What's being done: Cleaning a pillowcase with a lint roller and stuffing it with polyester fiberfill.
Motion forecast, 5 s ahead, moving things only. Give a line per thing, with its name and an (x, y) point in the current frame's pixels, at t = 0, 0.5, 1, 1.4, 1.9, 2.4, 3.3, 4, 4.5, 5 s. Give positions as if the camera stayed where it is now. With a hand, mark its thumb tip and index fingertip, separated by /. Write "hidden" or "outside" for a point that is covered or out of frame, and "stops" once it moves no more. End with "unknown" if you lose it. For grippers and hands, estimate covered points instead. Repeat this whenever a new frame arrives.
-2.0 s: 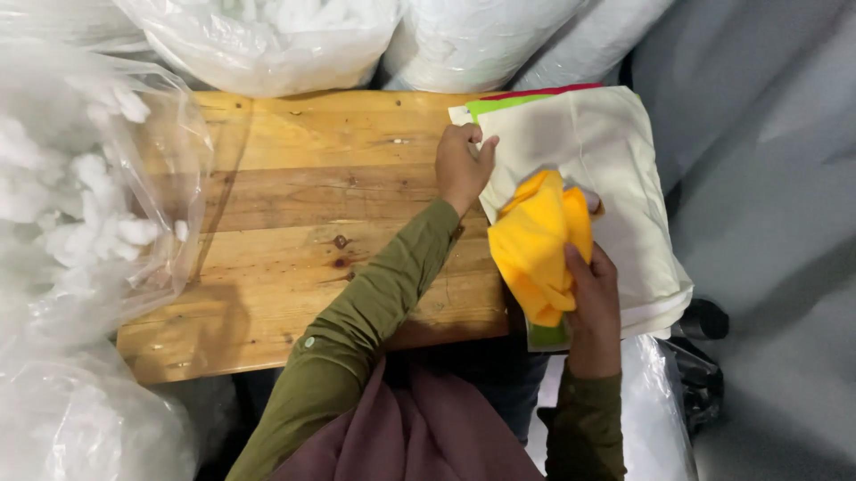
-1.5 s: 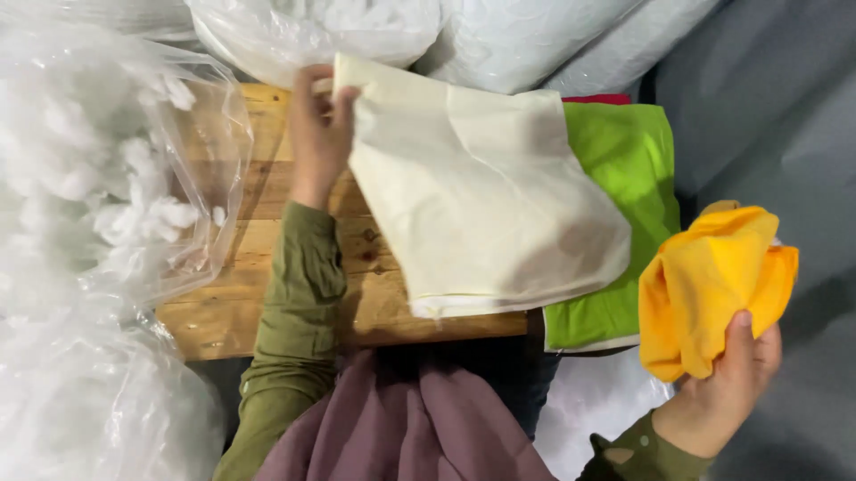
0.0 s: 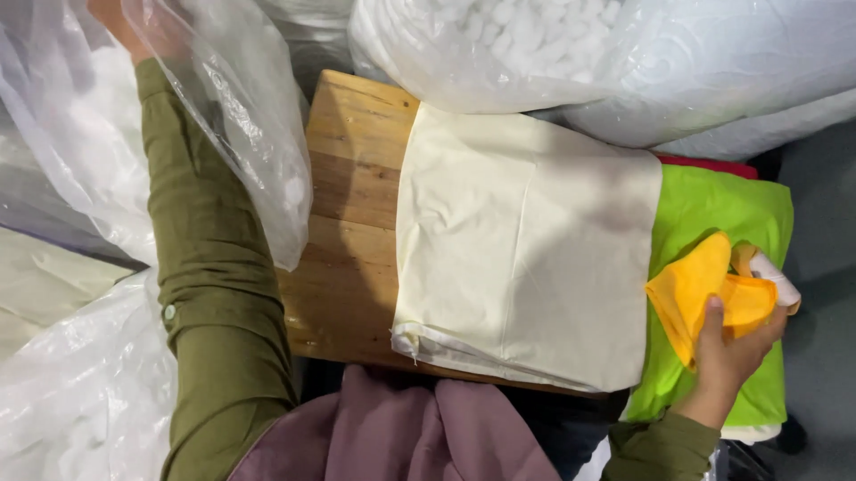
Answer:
cream pillowcase: (524, 243) (524, 243) (497, 245) (491, 250) (485, 238) stops
lint roller with orange handle: (765, 281) (772, 290) (772, 290) (772, 290) (769, 271) (801, 283) (581, 246) (599, 361) (516, 217) (531, 281)
clear plastic bag of fiberfill: (147, 127) (188, 140) stops
left hand: (256, 35)/outside (291, 100)/(303, 98) (397, 221)/(399, 189) (426, 334)/(409, 288) (386, 277)/(378, 236) (397, 289)/(376, 234) (420, 306)/(385, 252) (407, 310)/(379, 253) (420, 189)/(409, 155) (389, 170)/(383, 144)
right hand: (717, 303)/(784, 302) (759, 325)/(778, 325) (475, 397)/(461, 388) (806, 338)/(825, 328) (740, 293)/(778, 291) (785, 318)/(771, 329) (590, 264)/(580, 243) (617, 409)/(612, 363) (523, 245)/(527, 208) (544, 306)/(544, 281)

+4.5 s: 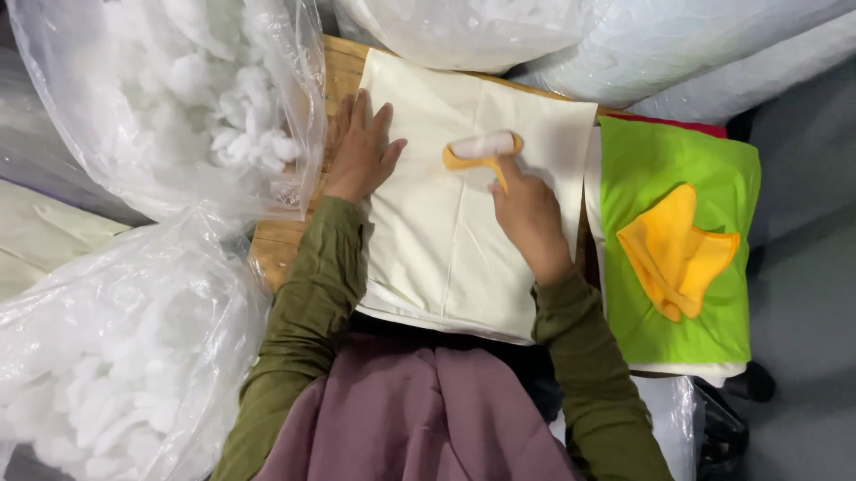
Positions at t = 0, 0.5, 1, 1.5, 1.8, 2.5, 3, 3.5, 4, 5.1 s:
cream pillowcase: (471, 200) (471, 200) (471, 200) (471, 200) (471, 200) (471, 200) (471, 200) (471, 200) (471, 200) (454, 203)
lint roller with orange handle: (487, 158) (500, 215) (545, 170) (545, 169) (569, 289) (436, 147) (519, 288) (403, 193) (586, 287) (668, 250)
left hand: (399, 140)/(389, 109) (370, 124)/(364, 101) (369, 122)/(362, 90) (367, 118)/(363, 94) (348, 112)/(356, 94) (351, 113)/(358, 97) (358, 113)/(362, 98) (357, 116)/(362, 100) (360, 130)/(354, 101) (348, 314)/(348, 304)
right hand: (495, 187)/(498, 152) (514, 239)/(514, 218) (565, 199)/(558, 171) (560, 193)/(558, 170) (594, 327)/(592, 296) (451, 169)/(449, 143) (551, 319)/(542, 285) (424, 221)/(414, 195) (622, 329)/(628, 297) (540, 335)/(538, 309)

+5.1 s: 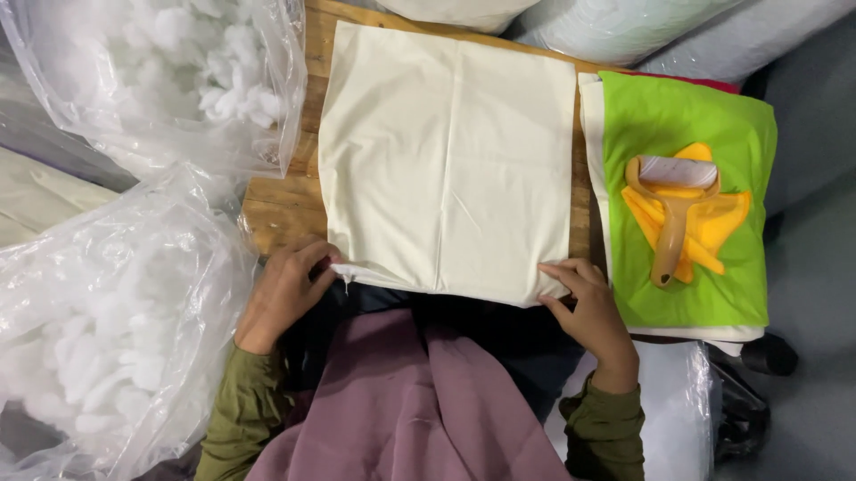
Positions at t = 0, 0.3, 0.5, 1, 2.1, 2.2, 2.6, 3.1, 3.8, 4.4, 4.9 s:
cream pillowcase: (449, 163) (443, 161) (436, 163) (476, 302) (445, 155) stops
lint roller with orange handle: (674, 198) (674, 198) (674, 198) (674, 198) (671, 187) (675, 186) (538, 169) (458, 87) (560, 214) (448, 95) (487, 166)
left hand: (340, 271)/(339, 261) (314, 249)/(308, 247) (301, 244)/(295, 214) (261, 417)/(215, 336) (453, 129)/(442, 79) (447, 119)/(439, 67) (429, 141)/(424, 78) (390, 102)/(380, 62) (393, 102)/(385, 65) (388, 91)/(371, 52) (386, 91)/(368, 50)
right hand: (540, 296)/(537, 269) (535, 299)/(546, 298) (545, 303)/(537, 286) (761, 321)/(741, 304) (661, 219)/(692, 199) (674, 217)/(699, 189) (561, 204)/(549, 177) (462, 106)/(459, 105) (585, 252)/(584, 214) (463, 103)/(462, 103) (503, 181)/(500, 165)

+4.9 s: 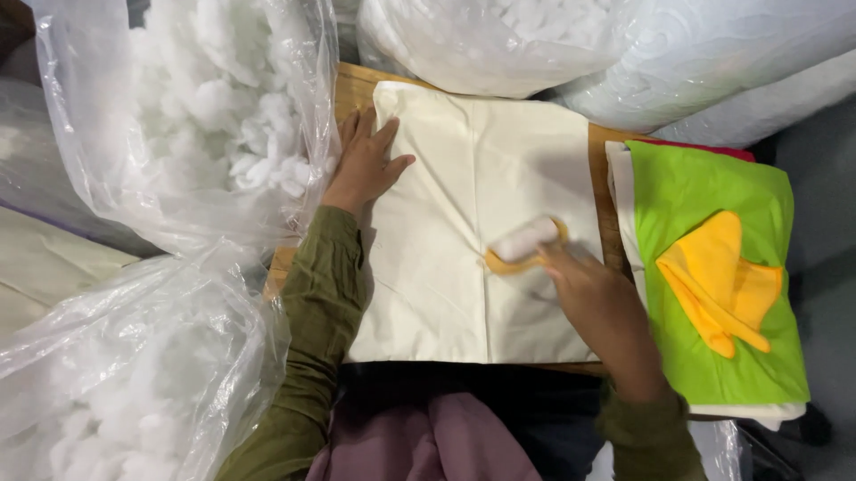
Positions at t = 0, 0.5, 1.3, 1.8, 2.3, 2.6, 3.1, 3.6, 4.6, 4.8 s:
cream pillowcase: (479, 227) (479, 227) (479, 227) (479, 227) (479, 227) (485, 229) (503, 231) (504, 257) (501, 273) (499, 278)
lint roller with orange handle: (530, 251) (468, 236) (603, 289) (559, 119) (640, 313) (688, 216) (699, 217) stops
left hand: (413, 160)/(395, 122) (380, 135)/(388, 123) (393, 143)/(391, 114) (399, 146)/(396, 119) (380, 142)/(382, 106) (375, 144)/(394, 117) (458, 181)/(478, 133) (519, 231)/(543, 212) (494, 208)/(503, 225) (486, 196)/(479, 207)
right hand: (546, 266)/(539, 247) (487, 254)/(486, 239) (625, 309)/(627, 295) (573, 125)/(574, 123) (691, 337)/(673, 316) (684, 252)/(711, 215) (612, 429)/(579, 433) (523, 192)/(548, 187) (510, 229)/(502, 213) (507, 235)/(516, 236)

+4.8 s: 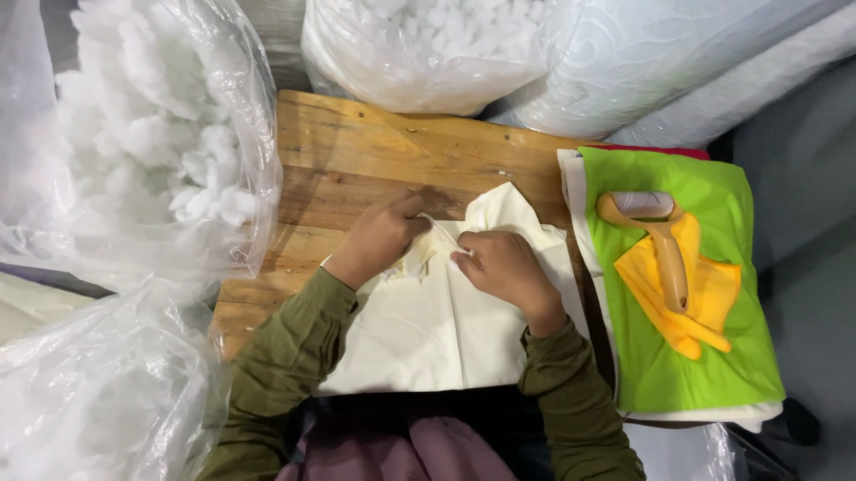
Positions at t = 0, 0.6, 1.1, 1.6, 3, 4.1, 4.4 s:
cream pillowcase: (452, 301) (416, 172) (426, 159) (439, 212) (475, 205) (468, 210) (443, 212)
left hand: (428, 220)/(423, 231) (337, 122)/(360, 87) (385, 167)/(364, 135) (372, 223)/(424, 172) (374, 190)/(376, 187) (413, 223)/(408, 186) (356, 175)/(371, 156)
right hand: (456, 257)/(466, 257) (549, 198)/(558, 188) (508, 222)/(509, 215) (571, 184)/(561, 183) (625, 214)/(585, 176) (568, 194)/(568, 179) (531, 230)/(522, 223)

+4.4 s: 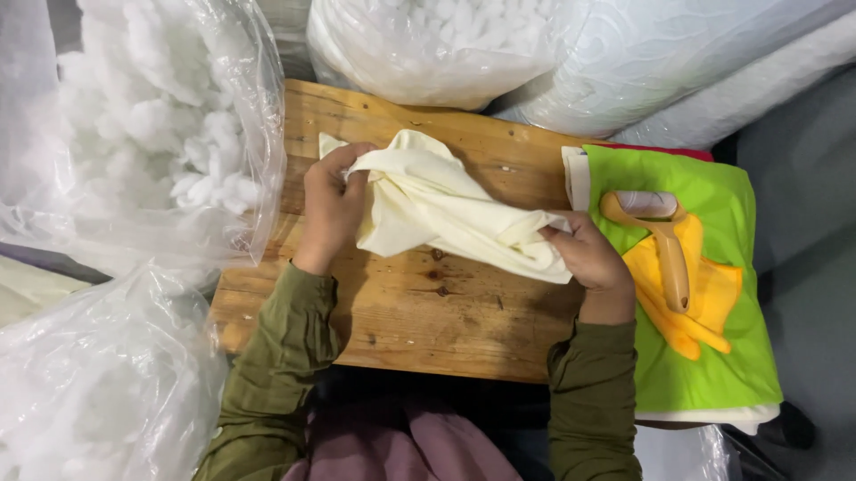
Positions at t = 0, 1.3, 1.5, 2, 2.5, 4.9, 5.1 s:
cream pillowcase: (448, 207) (459, 197) (449, 198) (463, 210) (459, 232) (443, 203) (432, 198)
left hand: (364, 166)/(379, 148) (345, 151)/(317, 91) (321, 131)/(345, 102) (369, 183)/(378, 178) (367, 218)/(383, 196) (418, 169)/(391, 110) (410, 215)/(360, 79)
right hand: (536, 228)/(527, 221) (616, 201)/(575, 163) (527, 223)/(539, 206) (556, 233)/(560, 238) (530, 272)/(528, 218) unknown

